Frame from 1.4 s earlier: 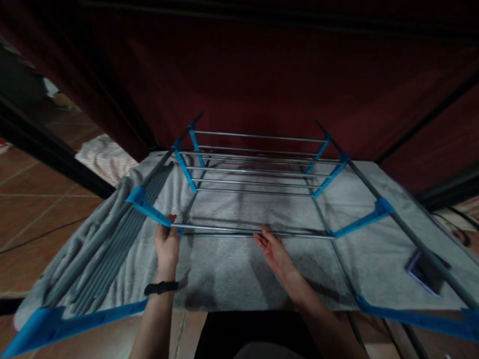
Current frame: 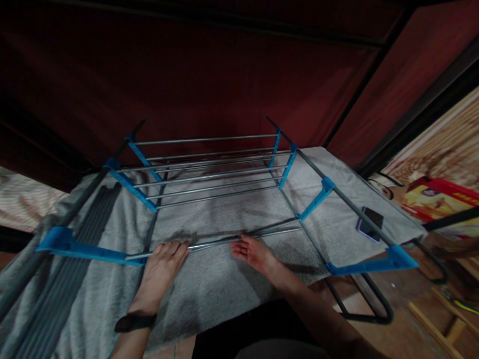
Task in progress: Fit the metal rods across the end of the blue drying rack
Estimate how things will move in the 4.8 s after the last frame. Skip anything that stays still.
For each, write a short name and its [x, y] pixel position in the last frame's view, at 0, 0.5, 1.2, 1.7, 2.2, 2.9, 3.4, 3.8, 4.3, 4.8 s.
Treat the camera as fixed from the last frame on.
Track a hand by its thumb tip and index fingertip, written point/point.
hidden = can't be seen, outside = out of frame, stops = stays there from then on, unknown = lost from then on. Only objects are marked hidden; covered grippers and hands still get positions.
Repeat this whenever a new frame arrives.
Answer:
thin silver metal rod: [221, 241] [224, 245] [237, 250] [235, 243] [233, 238] [233, 240] [231, 241] [229, 240] stops
left hand: [184, 253]/[190, 246] [192, 255]/[193, 251] [195, 268]/[204, 259] [193, 261]/[201, 252] [193, 255]/[200, 247] [190, 257]/[200, 247] [169, 263]/[169, 260] [140, 264]/[140, 262] [144, 262]/[139, 268] [168, 263]/[161, 253]
right hand: [239, 236]/[239, 240] [252, 236]/[249, 239] [237, 242]/[231, 241] [233, 238]/[229, 237] [233, 232]/[229, 230] unknown

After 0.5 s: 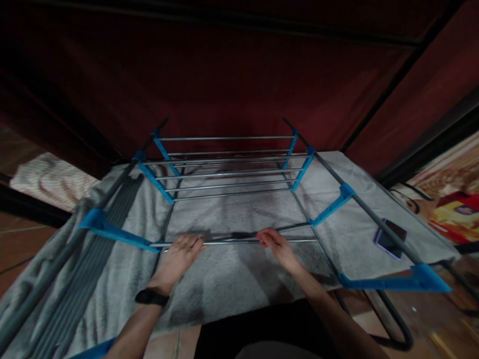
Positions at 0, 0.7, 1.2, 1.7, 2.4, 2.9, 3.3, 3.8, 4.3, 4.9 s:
thin silver metal rod: [235, 241] [246, 248] [245, 241] [243, 236] [243, 237] [241, 238] [239, 237] [239, 236] stops
left hand: [204, 247]/[205, 243] [206, 260]/[214, 252] [204, 253]/[212, 245] [205, 248]/[212, 241] [202, 249]/[211, 241] [184, 252]/[183, 249] [159, 250]/[158, 248] [161, 248]/[157, 253] [183, 252]/[177, 242] [226, 241]/[232, 234]
right hand: [263, 236]/[260, 239] [247, 240]/[241, 239] [244, 236]/[239, 234] [244, 230]/[240, 228] unknown

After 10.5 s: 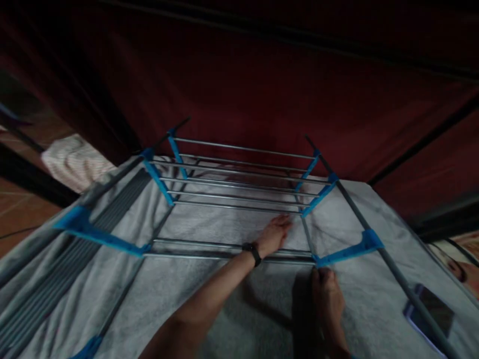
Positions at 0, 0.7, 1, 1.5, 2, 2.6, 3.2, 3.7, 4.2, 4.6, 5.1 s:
thin silver metal rod: [228, 246] [228, 246] [228, 246] [231, 246] [224, 246] [217, 280] [220, 276] [220, 268] [228, 265] [235, 256] [227, 266]
left hand: [283, 235]/[292, 226] [171, 267]/[182, 256] [185, 255]/[192, 247] [196, 242]/[202, 242] [190, 250]/[194, 246] [172, 291]/[178, 279] [180, 286]/[185, 273] [181, 273]/[191, 265] [160, 270]/[165, 262] [105, 258]/[110, 249] [114, 253]/[122, 243]
right hand: [317, 271]/[316, 272] [316, 276]/[320, 272] [287, 257]/[282, 254] [309, 271]/[304, 266] [310, 263]/[304, 260] [300, 259]/[297, 257] [297, 256]/[298, 257] [289, 264]/[289, 262] [266, 259]/[268, 255] [267, 259]/[269, 256] [258, 269]/[254, 268]

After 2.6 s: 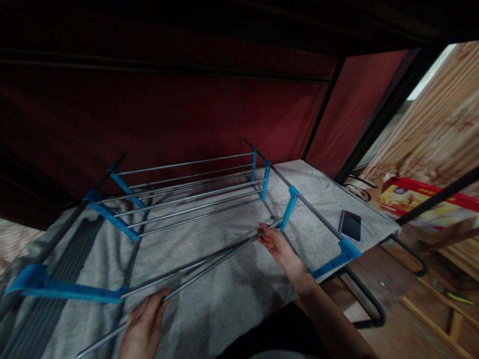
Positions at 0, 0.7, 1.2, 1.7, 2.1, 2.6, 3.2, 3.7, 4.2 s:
thin silver metal rod: [204, 271] [206, 269] [204, 262] [210, 257] [214, 254] [212, 254] [220, 257] [225, 256] [220, 252]
left hand: [166, 305]/[169, 294] [173, 297]/[175, 287] [170, 285]/[177, 276] [147, 290]/[150, 283] [79, 310]/[81, 303] [88, 302]/[93, 294] [86, 308]/[96, 298] [92, 304]/[97, 295] [95, 301]/[97, 293]
right hand: [263, 227]/[262, 228] [262, 228]/[264, 228] [258, 235]/[258, 234] [241, 241]/[242, 238] [242, 241]/[243, 238] [236, 250]/[233, 252] [106, 306]/[100, 306] [153, 306]/[151, 306] [137, 292]/[126, 294]

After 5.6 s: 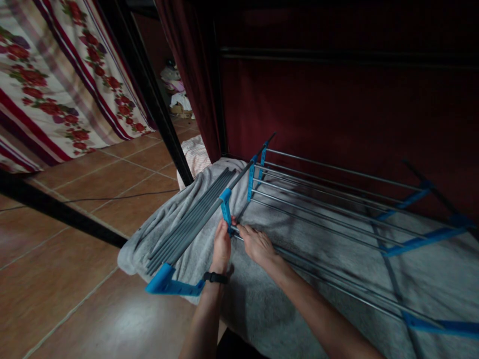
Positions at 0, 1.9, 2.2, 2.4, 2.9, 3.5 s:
blue and grey drying rack frame: [311, 216] hidden [304, 210] stops
thin silver metal rod: [314, 267] hidden [290, 253] stops

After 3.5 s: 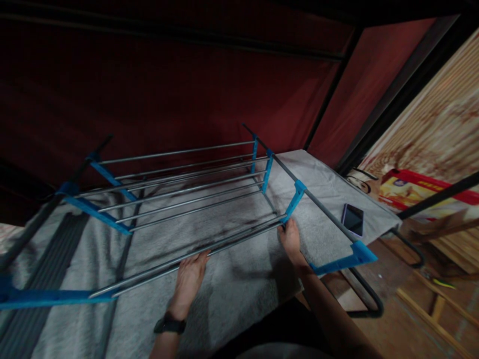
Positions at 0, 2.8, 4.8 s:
left hand: [206, 259]/[210, 253] [159, 262]/[158, 256] [259, 204]/[264, 198]
right hand: [282, 227]/[282, 222] [283, 231]/[282, 226] [287, 234]/[286, 237]

